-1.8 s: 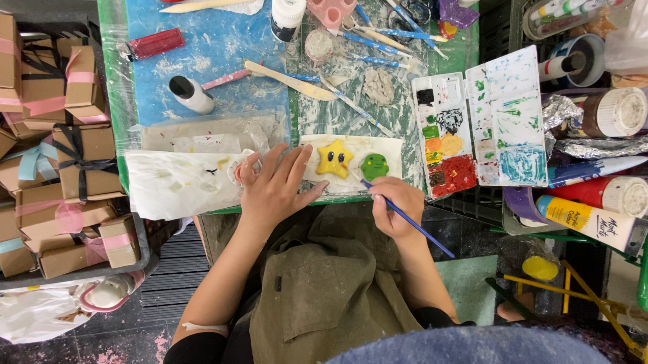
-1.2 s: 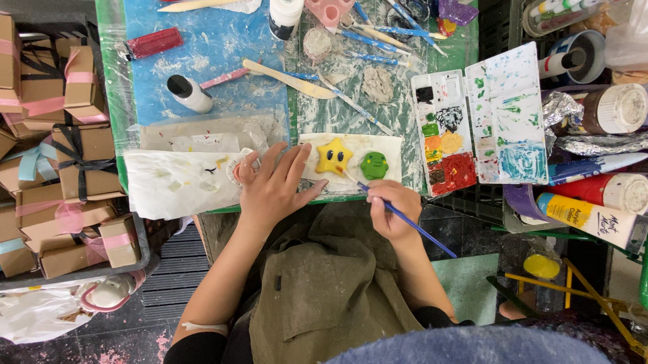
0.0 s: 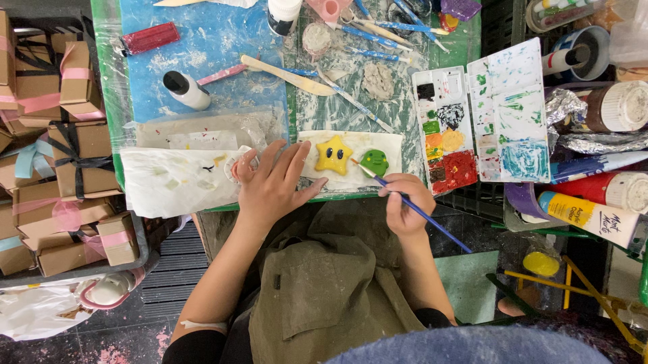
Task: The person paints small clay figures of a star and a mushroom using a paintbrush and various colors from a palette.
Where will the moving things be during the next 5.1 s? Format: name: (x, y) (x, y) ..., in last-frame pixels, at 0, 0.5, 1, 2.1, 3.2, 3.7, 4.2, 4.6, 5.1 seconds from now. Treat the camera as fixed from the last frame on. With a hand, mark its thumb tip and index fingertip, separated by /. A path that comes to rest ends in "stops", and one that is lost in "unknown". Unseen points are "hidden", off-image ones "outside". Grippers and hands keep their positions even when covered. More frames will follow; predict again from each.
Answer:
blue-handled paintbrush with orange bristles: (410, 204) (387, 224) (383, 216) (383, 218) (407, 222) (396, 181) (258, 193) (283, 147) (428, 178)
left hand: (321, 174)/(301, 142) (322, 173)/(300, 142) (322, 174)/(300, 142) (323, 173)/(301, 142) (324, 175)/(303, 142) (229, 188)/(205, 173) (207, 191)/(150, 161) (208, 192)/(150, 160) (263, 190)/(249, 171)
right hand: (392, 188)/(391, 185) (367, 202)/(365, 199) (367, 197)/(364, 193) (367, 196)/(362, 193) (387, 201)/(384, 201) (393, 174)/(386, 174) (237, 185)/(232, 180) (254, 151)/(253, 148) (395, 165)/(394, 160)

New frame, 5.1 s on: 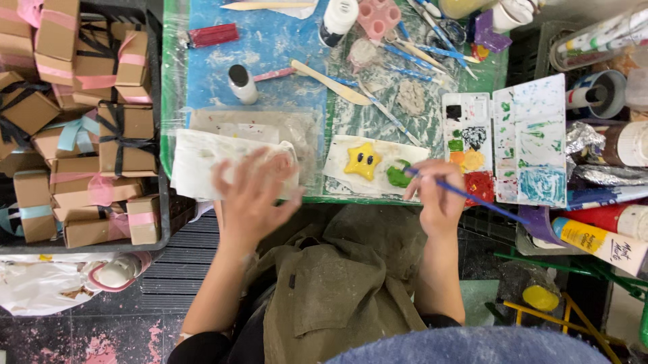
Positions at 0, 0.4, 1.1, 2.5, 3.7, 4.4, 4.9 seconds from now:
blue-handled paintbrush with orange bristles: (458, 191) (419, 220) (410, 220) (416, 224) (439, 216) (464, 205) (487, 216)
left hand: (300, 183)/(292, 163) (355, 183)/(348, 150) (356, 181)/(348, 152) (356, 180)/(347, 148) (357, 181)/(348, 149) (356, 185)/(339, 138) (366, 204)/(365, 154)
right hand: (427, 176)/(426, 172) (399, 200)/(400, 197) (391, 198)/(393, 195) (399, 202)/(397, 200) (432, 199)/(430, 195) (469, 199)/(457, 197) (469, 195)/(475, 197)

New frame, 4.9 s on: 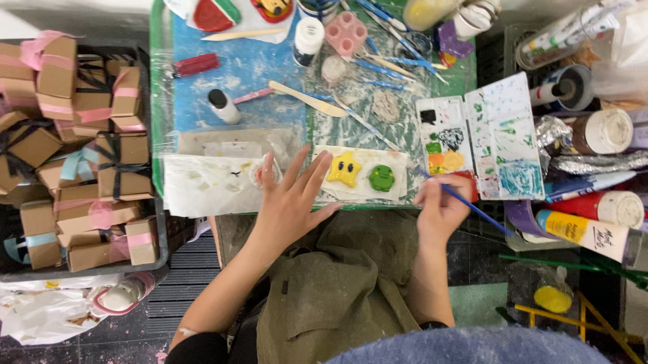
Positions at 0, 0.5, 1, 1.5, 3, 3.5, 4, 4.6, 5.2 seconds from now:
blue-handled paintbrush with orange bristles: (456, 196) (483, 131) (456, 118) (465, 152) (444, 208) (439, 207) (444, 204) (440, 206) (475, 214)
green clay figure: (382, 178) (382, 178) (382, 178) (382, 178) (382, 178) (382, 178) (382, 178) (382, 178) (369, 170)
left hand: (335, 204)/(323, 155) (282, 197)/(275, 202) (340, 187)/(335, 183) (337, 181)/(334, 176) (337, 183)/(336, 170) (338, 183)/(337, 166) (339, 184)/(337, 167) (343, 181)/(346, 163) (351, 160)/(375, 158)
right hand: (435, 179)/(441, 180) (474, 123)/(478, 123) (448, 111)/(449, 112) (474, 147)/(465, 150) (446, 202)/(439, 200) (436, 200)/(431, 198) (441, 196)/(435, 195) (435, 201)/(429, 200) (481, 208)/(471, 205)

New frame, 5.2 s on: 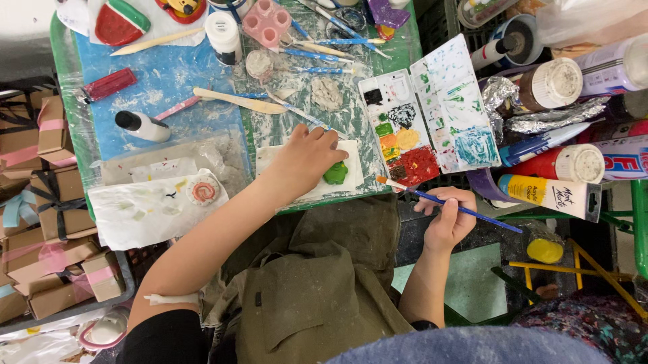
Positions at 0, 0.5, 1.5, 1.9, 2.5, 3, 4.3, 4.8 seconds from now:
blue-handled paintbrush with orange bristles: (449, 205) (442, 204) (440, 200) (464, 146) (429, 99) (414, 156) (390, 182) (390, 203)
left hand: (317, 162)/(342, 157) (314, 182)/(329, 159) (345, 176)/(330, 159) (325, 155)/(316, 136) (297, 186)/(286, 162) (290, 182)/(283, 151) stops
right hand: (453, 198)/(444, 196) (445, 199)/(436, 197) (442, 194)/(433, 194) (458, 138)/(458, 137) (421, 92)/(419, 92) (415, 147)/(407, 152) (378, 175)/(375, 174) (381, 194)/(375, 193)

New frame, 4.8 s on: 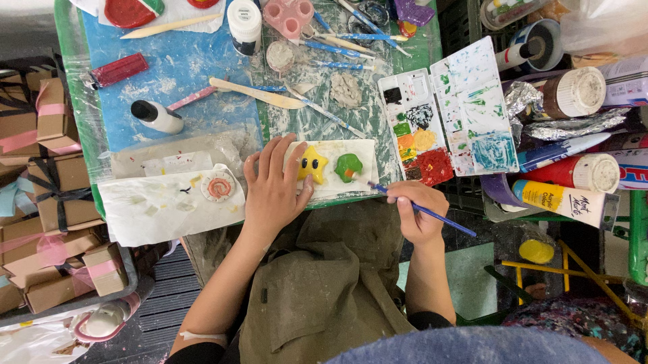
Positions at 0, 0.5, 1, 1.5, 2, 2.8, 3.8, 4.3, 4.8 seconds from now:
blue-handled paintbrush with orange bristles: (410, 203) (434, 195) (447, 145) (436, 114) (439, 191) (431, 191) (433, 199) (429, 184) (427, 191)
right hand: (401, 194)/(394, 193) (434, 187)/(421, 187) (444, 134)/(436, 134) (431, 106)/(425, 104) (432, 182)/(423, 184) (431, 184)/(422, 185) (426, 191)/(416, 191) (421, 176)/(411, 178) (418, 183)/(410, 183)

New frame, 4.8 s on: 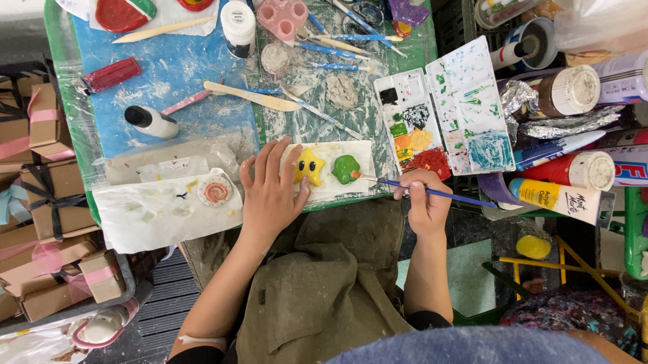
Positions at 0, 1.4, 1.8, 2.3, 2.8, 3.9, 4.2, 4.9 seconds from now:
blue-handled paintbrush with orange bristles: (423, 190) (411, 203) (412, 200) (429, 191) (393, 169) (420, 162) (433, 171) (414, 202)
right hand: (415, 182)/(406, 183) (404, 198)/(394, 196) (404, 195)/(396, 193) (425, 186)/(412, 185) (374, 160)/(372, 167) (420, 154)/(406, 159) (435, 162)/(421, 168) (415, 193)/(402, 191)

